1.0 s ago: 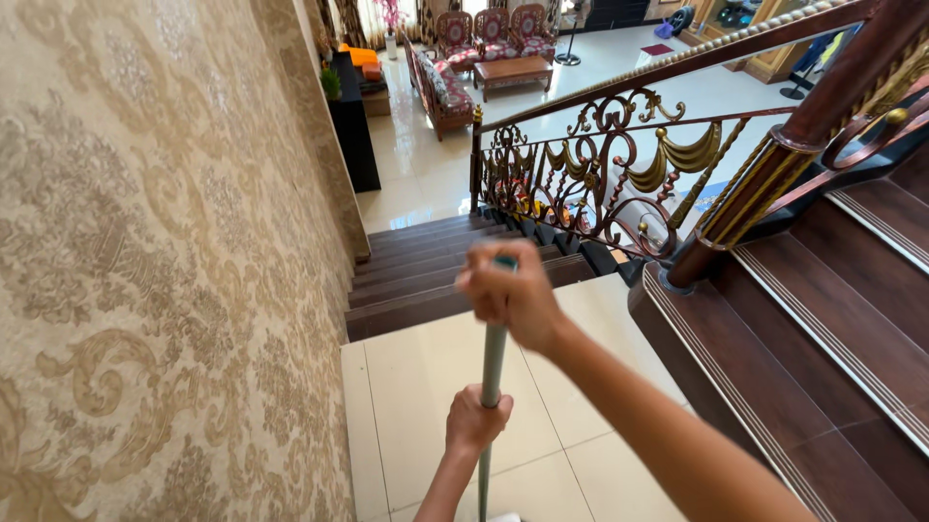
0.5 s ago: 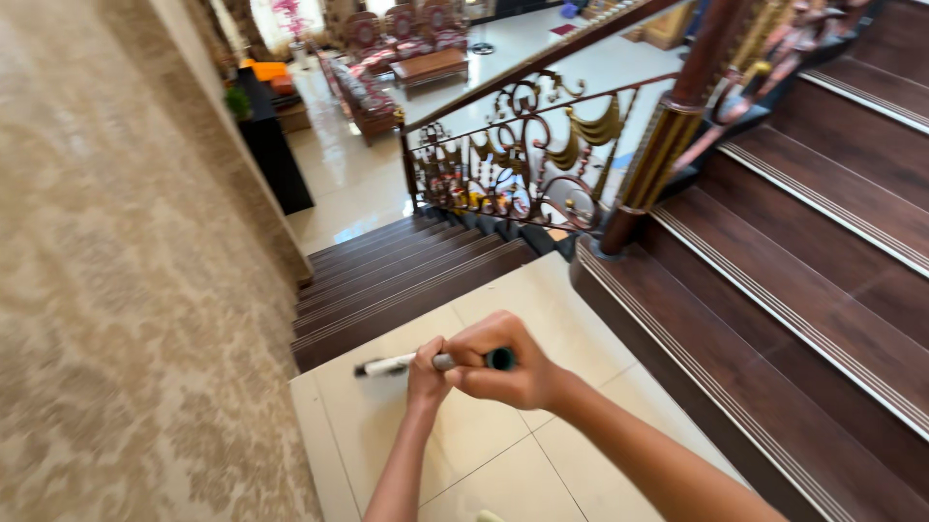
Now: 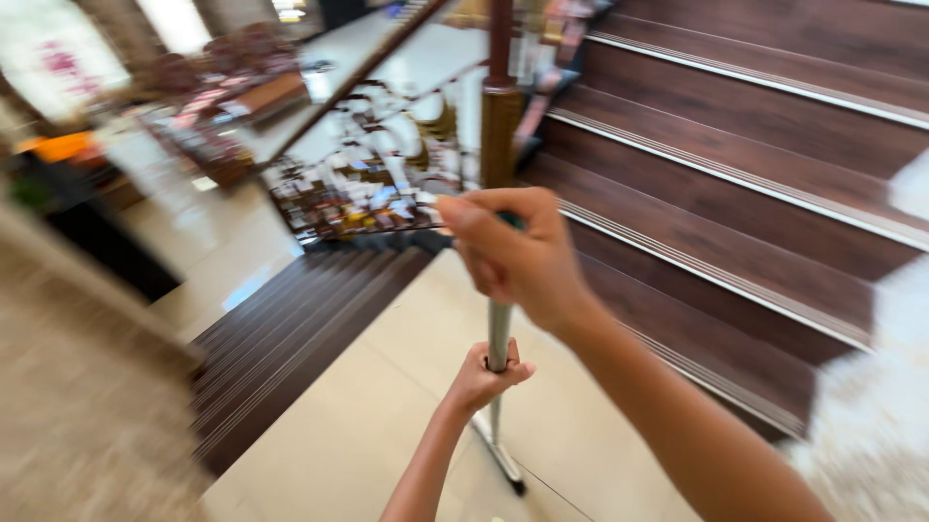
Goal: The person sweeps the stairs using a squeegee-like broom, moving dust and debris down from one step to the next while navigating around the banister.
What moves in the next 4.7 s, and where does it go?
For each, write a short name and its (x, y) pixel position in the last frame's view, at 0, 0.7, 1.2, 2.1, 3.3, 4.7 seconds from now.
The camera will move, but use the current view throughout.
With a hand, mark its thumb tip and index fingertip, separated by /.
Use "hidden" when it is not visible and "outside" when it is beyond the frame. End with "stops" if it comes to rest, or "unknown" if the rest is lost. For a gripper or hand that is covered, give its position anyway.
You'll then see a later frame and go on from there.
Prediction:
grey-handled squeegee broom: (498, 355) (480, 362) (571, 340) (529, 355) (599, 312) (651, 251)
left hand: (529, 369)/(502, 374) (485, 377)/(478, 378) (584, 364)/(560, 368) (528, 375)/(515, 375) (592, 342)/(578, 341) (667, 298)/(655, 301)
right hand: (459, 209)/(462, 254) (519, 301)/(531, 336) (630, 180)/(636, 244) (649, 246)/(655, 297) (753, 186)/(746, 246) (703, 123)/(709, 161)

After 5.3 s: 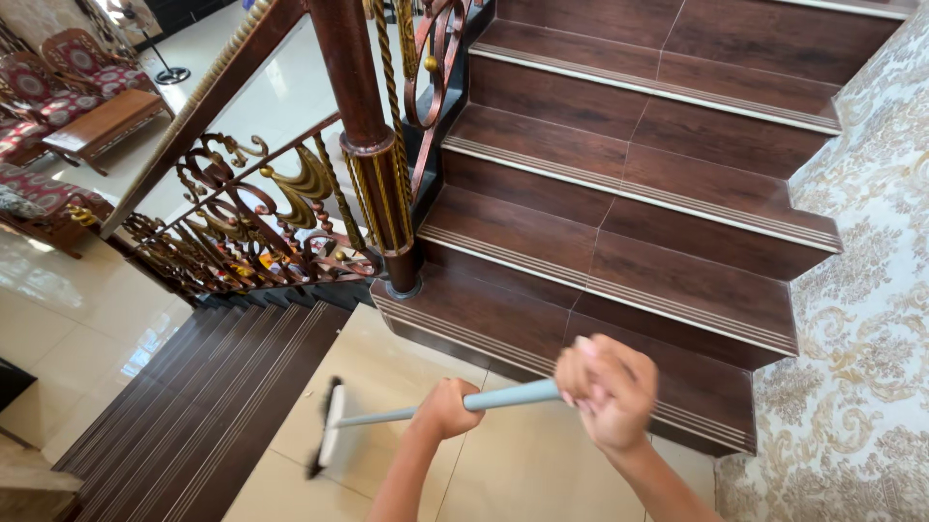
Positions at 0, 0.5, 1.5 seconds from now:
grey-handled squeegee broom: (472, 402) (598, 343) (590, 300)
left hand: (484, 408)/(478, 411) (622, 376)/(600, 378) (602, 341)/(586, 340)
right hand: (599, 343)/(609, 389) (645, 215)/(650, 257) (673, 158)/(674, 203)

